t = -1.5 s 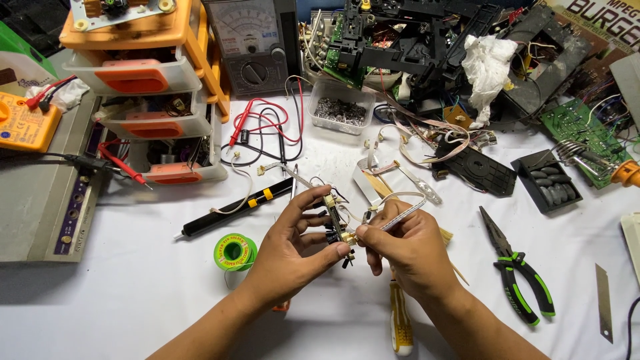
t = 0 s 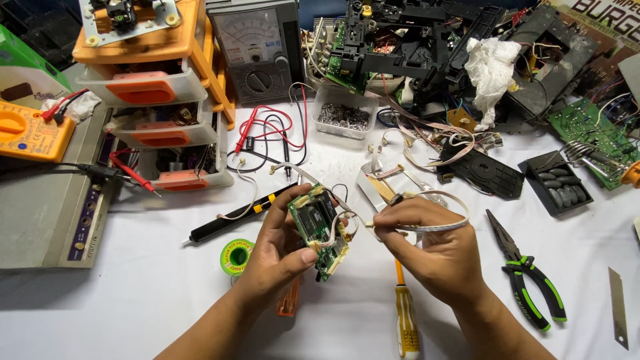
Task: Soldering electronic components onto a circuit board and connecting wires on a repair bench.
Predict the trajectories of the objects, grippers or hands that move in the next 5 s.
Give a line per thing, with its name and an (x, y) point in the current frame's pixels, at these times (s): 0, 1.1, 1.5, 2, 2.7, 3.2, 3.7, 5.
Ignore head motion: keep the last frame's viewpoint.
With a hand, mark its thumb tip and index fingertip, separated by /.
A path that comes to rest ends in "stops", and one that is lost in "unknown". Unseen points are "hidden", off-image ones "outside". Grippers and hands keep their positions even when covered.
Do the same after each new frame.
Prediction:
small green circuit board with attached wires: (320, 229) (328, 239) (327, 243) (330, 241) (336, 244) (334, 241) (299, 210) (322, 217)
white ribbon cable with connectors: (440, 224) (424, 241) (418, 272) (435, 233) (382, 248) (376, 248) (407, 228) (386, 218)
left hand: (313, 255)/(311, 189) (314, 249)/(328, 194) (309, 252)/(330, 197) (325, 257)/(329, 197) (342, 259)/(338, 205) (341, 255)/(336, 205) (306, 233)/(294, 180) (288, 215)/(316, 183)
right hand: (377, 229)/(377, 224) (371, 252)/(368, 252) (371, 264)/(369, 267) (397, 241)/(372, 245) (348, 255)/(354, 255) (352, 253)/(355, 252) (368, 243)/(372, 244) (366, 225)/(365, 230)

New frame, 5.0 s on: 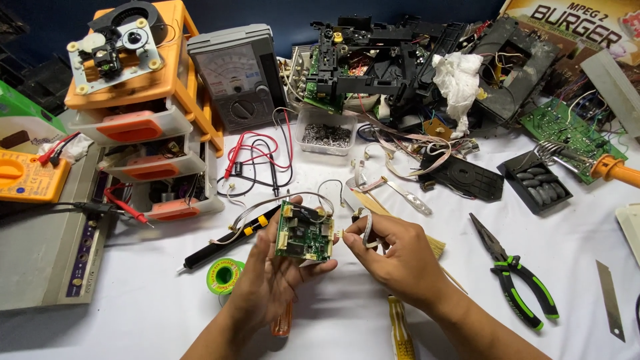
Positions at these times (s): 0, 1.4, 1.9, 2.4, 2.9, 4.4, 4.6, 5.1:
small green circuit board with attached wires: (305, 233) (324, 266) (313, 263) (314, 264) (330, 266) (327, 283) stops
white ribbon cable with connectors: (367, 229) (398, 237) (377, 234) (375, 233) (369, 230) (379, 255) stops
left hand: (270, 235)/(299, 201) (327, 303)/(316, 245) (317, 305)/(308, 234) (308, 300)/(309, 230) (337, 308)/(323, 234) (337, 314)/(319, 274) (334, 314)/(317, 274) (331, 312)/(317, 274)
right hand: (347, 238)/(349, 243) (360, 252)/(356, 248) (356, 243)/(353, 247) (360, 225)/(356, 243) (353, 234)/(353, 251) (353, 263)/(348, 259) (353, 265)/(347, 259) (352, 265)/(349, 264)

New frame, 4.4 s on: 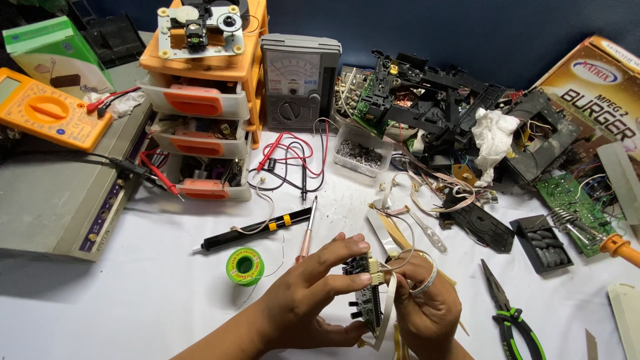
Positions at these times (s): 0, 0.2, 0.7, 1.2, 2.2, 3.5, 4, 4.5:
white ribbon cable with connectors: (420, 277) (420, 277) (416, 274) (410, 271) (403, 268) (399, 259) (397, 263) (394, 266)
right hand: (394, 279)/(385, 274) (394, 281)/(384, 274) (390, 281)/(385, 280) (385, 279)/(379, 283) (379, 281)/(382, 290) (384, 276)/(377, 276) (379, 277)/(380, 281) (378, 278)/(379, 284)

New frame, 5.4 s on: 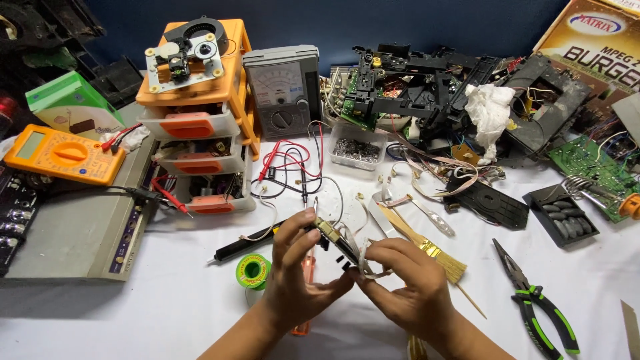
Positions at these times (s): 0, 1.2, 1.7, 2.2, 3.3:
small green circuit board with attached wires: (339, 246) (350, 242) (355, 236) (356, 235) (332, 242)
white ribbon cable with connectors: (366, 260) (372, 255) (386, 262) (387, 263) (350, 267)
left hand: (355, 271)/(314, 234) (322, 247)/(328, 243) (323, 255)/(314, 242) (324, 259)/(319, 247) (353, 270)/(305, 218)
right hand: (356, 273)/(366, 258) (376, 256)/(375, 254) (383, 259)/(381, 261) (384, 261)/(383, 262) (351, 274)/(355, 267)

